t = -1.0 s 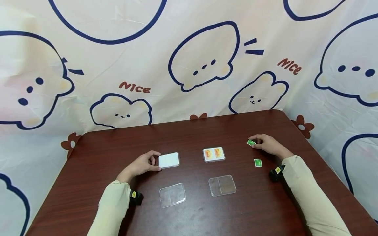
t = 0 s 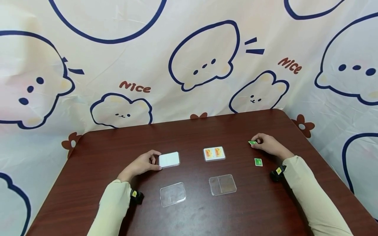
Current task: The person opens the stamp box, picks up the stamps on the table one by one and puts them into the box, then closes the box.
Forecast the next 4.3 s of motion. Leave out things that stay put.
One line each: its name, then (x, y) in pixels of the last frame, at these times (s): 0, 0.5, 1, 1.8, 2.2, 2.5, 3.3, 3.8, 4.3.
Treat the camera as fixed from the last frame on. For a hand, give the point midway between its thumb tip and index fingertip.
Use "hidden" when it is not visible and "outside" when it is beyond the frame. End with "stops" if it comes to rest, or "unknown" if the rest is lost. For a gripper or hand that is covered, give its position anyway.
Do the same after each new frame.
green stamp: (252, 143) (242, 140) (219, 142) (185, 151) (177, 154) (171, 157) (165, 159) stops
right hand: (248, 144) (238, 141) (215, 143) (181, 152) (172, 156) (167, 158) (161, 161) stops

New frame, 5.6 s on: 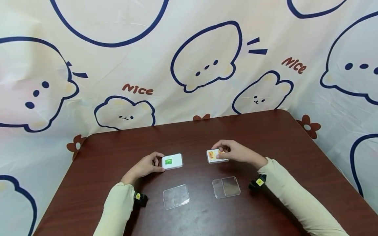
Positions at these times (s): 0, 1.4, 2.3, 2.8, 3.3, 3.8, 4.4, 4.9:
green stamp: hidden (262, 163) (262, 164) (263, 165) (259, 164) (247, 148) (224, 141) (203, 146)
right hand: (211, 154) (257, 163) (259, 165) (260, 165) (256, 163) (244, 148) (221, 141) (200, 147)

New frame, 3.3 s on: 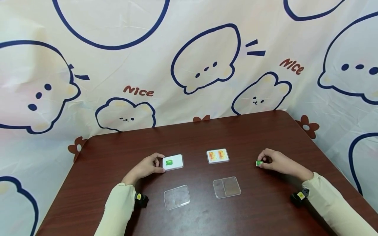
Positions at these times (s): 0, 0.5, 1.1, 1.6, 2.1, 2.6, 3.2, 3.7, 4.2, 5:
green stamp: (259, 163) (246, 148) (224, 141) (203, 146) (188, 154) (181, 159) stops
right hand: (255, 163) (244, 148) (221, 141) (200, 147) (185, 155) (177, 160) (175, 161) stops

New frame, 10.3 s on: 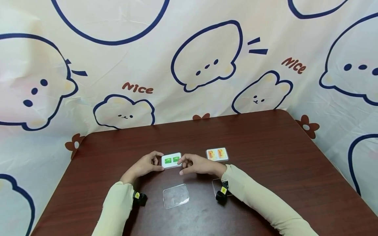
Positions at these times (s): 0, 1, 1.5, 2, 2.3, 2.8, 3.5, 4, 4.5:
clear plastic box lid: (175, 196) (175, 196) (176, 196) (177, 195) (175, 187) (173, 166) (171, 161) stops
right hand: (175, 169) (177, 194) (177, 195) (177, 193) (177, 184) (173, 164) (171, 160) stops

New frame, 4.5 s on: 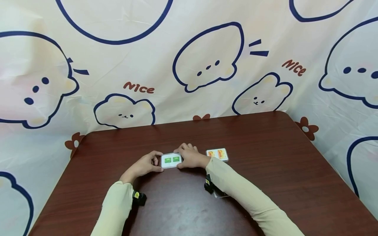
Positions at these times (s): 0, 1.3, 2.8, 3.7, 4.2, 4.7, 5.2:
clear plastic box lid: (220, 193) (220, 193) (220, 193) (227, 188) (224, 167) (218, 155) (217, 154)
left hand: (159, 162) (188, 149) (206, 155) stops
right hand: (171, 159) (201, 156) (224, 184) (225, 185) (222, 166) (218, 154) (217, 152)

